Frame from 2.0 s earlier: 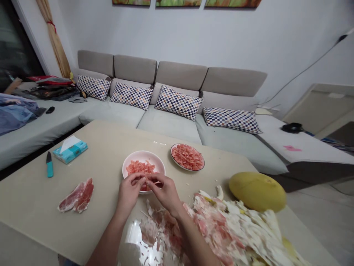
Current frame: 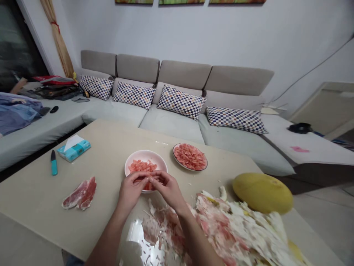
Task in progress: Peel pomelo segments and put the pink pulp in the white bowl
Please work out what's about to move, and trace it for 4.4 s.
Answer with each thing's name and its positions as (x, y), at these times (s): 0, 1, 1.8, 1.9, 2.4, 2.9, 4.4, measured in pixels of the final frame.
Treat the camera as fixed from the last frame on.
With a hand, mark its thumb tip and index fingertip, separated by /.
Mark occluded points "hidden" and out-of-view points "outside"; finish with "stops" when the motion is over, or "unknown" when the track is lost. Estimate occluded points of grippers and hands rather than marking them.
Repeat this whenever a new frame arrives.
deep pink pomelo segment with membrane: (88, 193) (88, 193) (88, 193) (88, 193) (86, 192) (90, 202) (132, 201)
left hand: (149, 177)/(150, 174) (130, 170)/(133, 167) (80, 186)/(83, 183) (75, 189)/(77, 185) (86, 202)/(82, 188) (88, 204)/(88, 199) (144, 201)/(124, 181)
right hand: (151, 178)/(149, 175) (154, 177)/(147, 172) (173, 178)/(164, 178) (174, 188)/(166, 189) (182, 251)/(179, 258) (172, 250)/(167, 255) (150, 196)/(152, 204)

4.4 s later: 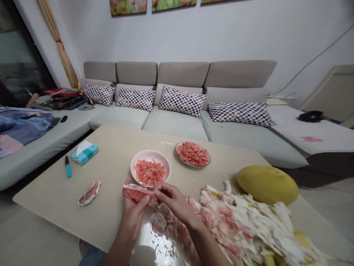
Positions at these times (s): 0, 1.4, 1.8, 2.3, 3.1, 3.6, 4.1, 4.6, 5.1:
deep pink pomelo segment with membrane: (139, 194) (137, 193) (134, 191) (133, 191) (142, 205) (144, 205) (143, 202) (144, 198) (146, 199)
left hand: (149, 194)/(130, 178) (138, 190)/(134, 181) (136, 189)/(132, 184) (134, 188)/(130, 186) (146, 191)/(143, 190) (146, 190)/(145, 188) (139, 186)/(142, 180) (150, 194)/(141, 181) (149, 196)/(142, 178)
right hand: (154, 189)/(156, 197) (155, 187)/(153, 193) (156, 178)/(155, 172) (147, 191)/(144, 189) (150, 189)/(151, 190) (151, 188)/(150, 189) (148, 201)/(150, 202) (150, 193)/(153, 199) (154, 189)/(158, 195)

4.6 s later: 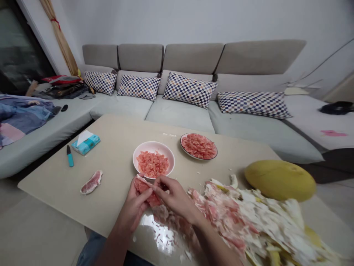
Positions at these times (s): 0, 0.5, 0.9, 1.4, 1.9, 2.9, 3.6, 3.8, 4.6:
deep pink pomelo segment with membrane: (147, 191) (148, 191) (149, 191) (148, 188) (140, 185) (143, 185) stops
left hand: (152, 187)/(144, 173) (152, 190)/(144, 170) (152, 188)/(146, 170) (152, 189)/(142, 170) (144, 183)/(135, 168) (147, 187)/(137, 169) (155, 189)/(140, 170) (156, 189)/(140, 169) (143, 185)/(142, 174)
right hand: (153, 186)/(156, 191) (157, 182)/(161, 188) (156, 180)/(159, 185) (160, 177)/(162, 183) (159, 186)/(156, 186) (167, 173)/(161, 166) (156, 189)/(156, 190) (158, 189)/(158, 191) (166, 173)/(166, 178)

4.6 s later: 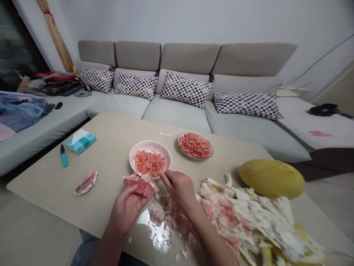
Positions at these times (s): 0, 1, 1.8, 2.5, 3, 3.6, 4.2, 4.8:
left hand: (139, 185)/(138, 173) (141, 183)/(143, 174) (144, 186)/(137, 177) (141, 184)/(134, 171) (140, 183)/(123, 172) (148, 189)/(124, 170) (145, 186)/(120, 169) (150, 190)/(123, 167)
right hand: (162, 172)/(163, 178) (155, 198)/(149, 184) (153, 187)/(150, 186) (151, 190)/(151, 183) (149, 188)/(147, 184) (151, 190)/(150, 191) (149, 186)/(149, 187) (153, 189)/(152, 189)

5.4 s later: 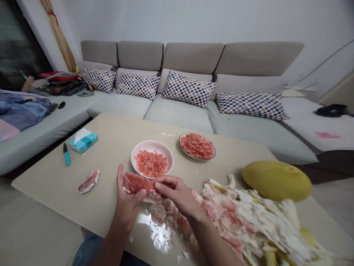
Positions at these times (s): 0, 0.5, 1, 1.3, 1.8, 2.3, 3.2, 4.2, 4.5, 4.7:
deep pink pomelo segment with membrane: (138, 184) (138, 182) (141, 184) (139, 184) (136, 181) (144, 165) (143, 165) (142, 165) (138, 164) (136, 164)
left hand: (146, 188)/(121, 167) (146, 183)/(123, 167) (153, 188)/(125, 166) (150, 188)/(123, 166) (149, 183)/(121, 163) (155, 165)/(129, 152) (154, 166)/(129, 152) (153, 164)/(129, 153) (148, 163)/(125, 153) (146, 162)/(123, 153)
right hand: (154, 184)/(151, 185) (160, 170)/(157, 162) (155, 184)/(154, 184) (156, 182)/(155, 183) (153, 189)/(151, 179) (158, 163)/(158, 167) (158, 165)/(156, 166) (155, 168)/(152, 163) (157, 165)/(156, 163) (160, 164)/(158, 158)

